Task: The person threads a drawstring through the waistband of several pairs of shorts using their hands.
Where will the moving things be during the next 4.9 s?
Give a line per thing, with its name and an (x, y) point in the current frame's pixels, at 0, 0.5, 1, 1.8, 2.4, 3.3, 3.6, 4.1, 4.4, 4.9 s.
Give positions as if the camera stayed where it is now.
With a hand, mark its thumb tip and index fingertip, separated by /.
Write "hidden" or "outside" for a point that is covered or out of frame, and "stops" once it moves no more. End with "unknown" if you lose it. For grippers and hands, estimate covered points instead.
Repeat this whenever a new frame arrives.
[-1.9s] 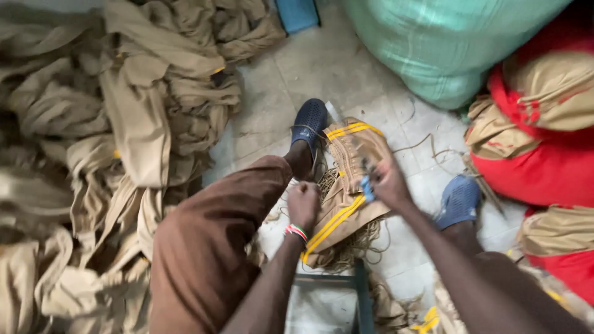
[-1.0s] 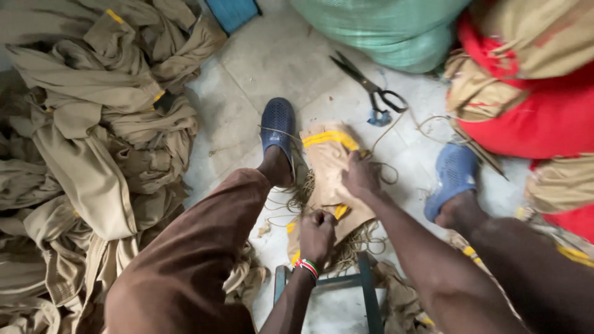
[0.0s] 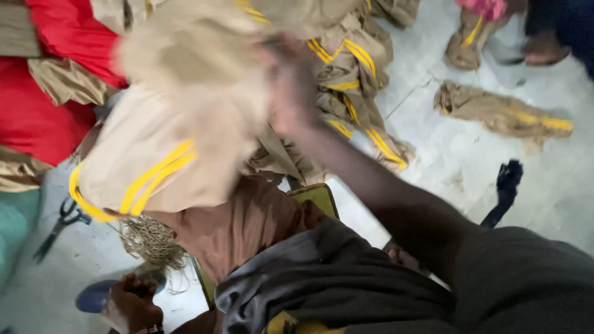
tan shorts with yellow stripes: (181, 121) outside stops
tan drawstring cord: (150, 241) (150, 241) (150, 241) (151, 245) (147, 242) (132, 247) (140, 247) stops
left hand: (127, 278)/(130, 280) (123, 263)/(120, 268) (57, 303)/(60, 291) (94, 303)/(84, 305) (66, 306)/(73, 304) (74, 300)/(79, 296) (76, 300)/(80, 299) (82, 301)/(86, 300) (82, 299)/(86, 298) (88, 290)/(72, 293)
right hand: (255, 48)/(262, 49) (490, 82)/(471, 81) (13, 322)/(10, 328) (47, 286)/(75, 289) (54, 276)/(52, 276) (54, 307)/(49, 303) (63, 305)/(60, 301) (61, 307)/(63, 296) (62, 301)/(64, 294) (55, 293)/(44, 300)

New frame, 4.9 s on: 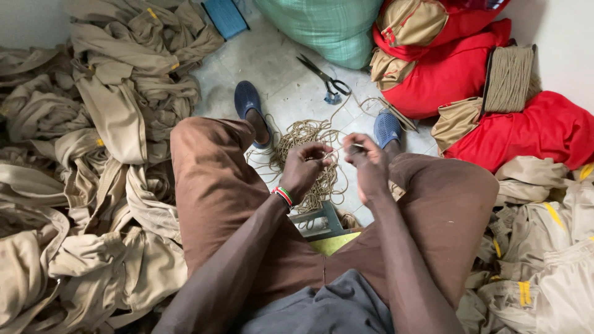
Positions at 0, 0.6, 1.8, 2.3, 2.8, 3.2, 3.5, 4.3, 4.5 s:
tan shorts with yellow stripes: hidden hidden outside outside outside (380, 133) (311, 132) (330, 179) (335, 191)
metal threading needle: (332, 151) hidden hidden hidden hidden (442, 106) (416, 104) (371, 100) (368, 108)
tan drawstring cord: (320, 164) (330, 169) (515, 204) (524, 221) outside (326, 197) (290, 194) (297, 144) (299, 132)
left hand: (333, 161)/(334, 150) (333, 159)/(337, 157) (550, 268)/(549, 262) (543, 259)/(551, 259) (493, 164)/(492, 166) (351, 90)/(340, 50) (254, 86)/(258, 75) (299, 151)/(319, 123) (302, 174)/(326, 155)
right hand: (344, 146)/(342, 140) (338, 159)/(338, 158) (574, 229)/outside (549, 260)/outside outside (419, 166)/(438, 122) (374, 124)/(381, 109) (382, 142)/(391, 133) (382, 152)/(394, 146)

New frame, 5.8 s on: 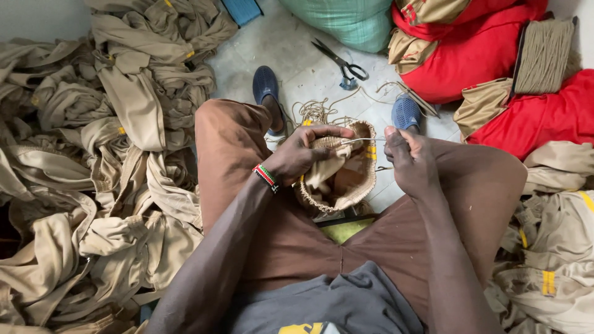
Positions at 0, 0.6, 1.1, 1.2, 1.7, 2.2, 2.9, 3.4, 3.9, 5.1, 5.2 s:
tan shorts with yellow stripes: (339, 172) (337, 172) (337, 178) (337, 180) (339, 192) (352, 186) (354, 167) (357, 171) (363, 166) (350, 172) (353, 171)
metal threading needle: (366, 140) (355, 140) (354, 153) (359, 150) hidden hidden hidden hidden hidden hidden hidden
left hand: (337, 159)/(354, 139) (335, 160)/(352, 138) (340, 164)/(358, 141) (340, 161)/(357, 144) (340, 161)/(351, 145) (336, 161)/(343, 136) (331, 145)/(339, 141) (356, 152)/(355, 152) (363, 156)/(350, 167) (348, 157)/(347, 149) (330, 154)/(336, 143)
right hand: (391, 122)/(396, 159) (381, 132)/(378, 155) (372, 144)/(374, 163) (370, 135)/(372, 156) (341, 151)/(338, 153) (347, 149)/(352, 141) (371, 139)/(378, 144) (378, 138)/(387, 142) (422, 115)/(364, 137) (349, 162)/(353, 150) (362, 156)/(363, 147)

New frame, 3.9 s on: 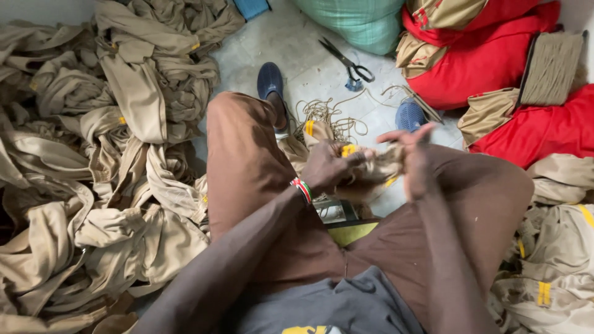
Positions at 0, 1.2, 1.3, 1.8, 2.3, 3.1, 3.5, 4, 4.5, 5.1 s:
tan shorts with yellow stripes: (369, 170) (356, 175) (359, 174) (358, 174) (363, 172) (363, 156) (368, 153) (356, 159) (361, 162) (362, 168)
left hand: (370, 159)/(357, 170) (355, 160)/(354, 152) (336, 155)/(343, 145) (353, 156)/(358, 152) (361, 168)/(361, 168) (343, 141)/(335, 148) (368, 163)/(341, 196) (335, 146)/(337, 140) (305, 140)/(327, 131) (352, 155)/(353, 156)
right hand: (433, 121)/(371, 140) (356, 165)/(360, 152) (368, 160)/(371, 150) (357, 155)/(362, 149) (378, 156)/(383, 161) (410, 148)/(415, 151) (423, 130)/(418, 130) (371, 139)/(382, 143) (404, 147)/(407, 152) (386, 152)/(389, 153)

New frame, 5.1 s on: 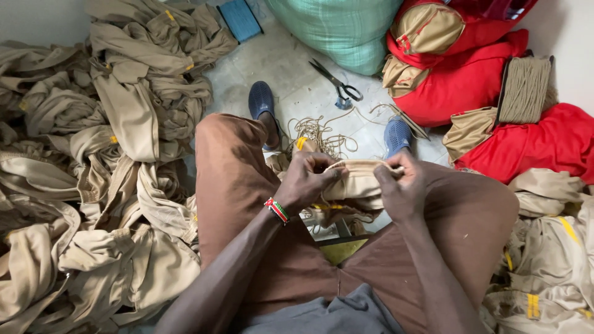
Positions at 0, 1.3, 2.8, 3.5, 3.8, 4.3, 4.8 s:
tan shorts with yellow stripes: (355, 186) (351, 192) (353, 192) (355, 168) (340, 169) (350, 171) (351, 190)
left hand: (345, 174)/(346, 174) (346, 178)/(344, 175) (353, 182)/(347, 187) (331, 157)/(324, 174) (351, 174)/(332, 211) (341, 150)/(345, 155) (334, 168)/(336, 142)
right hand: (376, 171)/(379, 171) (365, 178)/(372, 175) (364, 168)/(362, 172) (402, 147)/(402, 154) (385, 150)/(389, 147) (352, 152)/(357, 161) (354, 173)/(360, 160)

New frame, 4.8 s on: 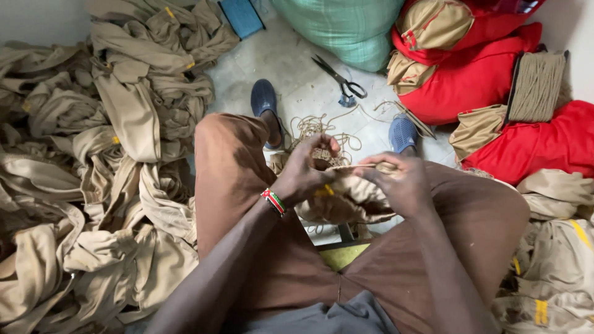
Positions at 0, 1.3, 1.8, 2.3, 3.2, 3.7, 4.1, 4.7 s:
tan shorts with yellow stripes: (351, 193) (351, 188) (371, 164) (347, 187) (359, 180) (356, 185) (352, 188) (354, 193)
left hand: (334, 171)/(335, 143) (350, 178)/(347, 187) (342, 155)/(334, 166) (341, 204)/(308, 228) (349, 167)/(349, 163) (352, 178)/(353, 172) (329, 171)/(335, 160) (345, 193)/(348, 161)
right hand: (354, 176)/(360, 162) (368, 149)/(362, 173) (431, 137)/(429, 146) (401, 164)/(393, 153) (349, 179)/(364, 147) (377, 171)/(379, 168) (364, 169)/(374, 164) (365, 166)/(368, 169)

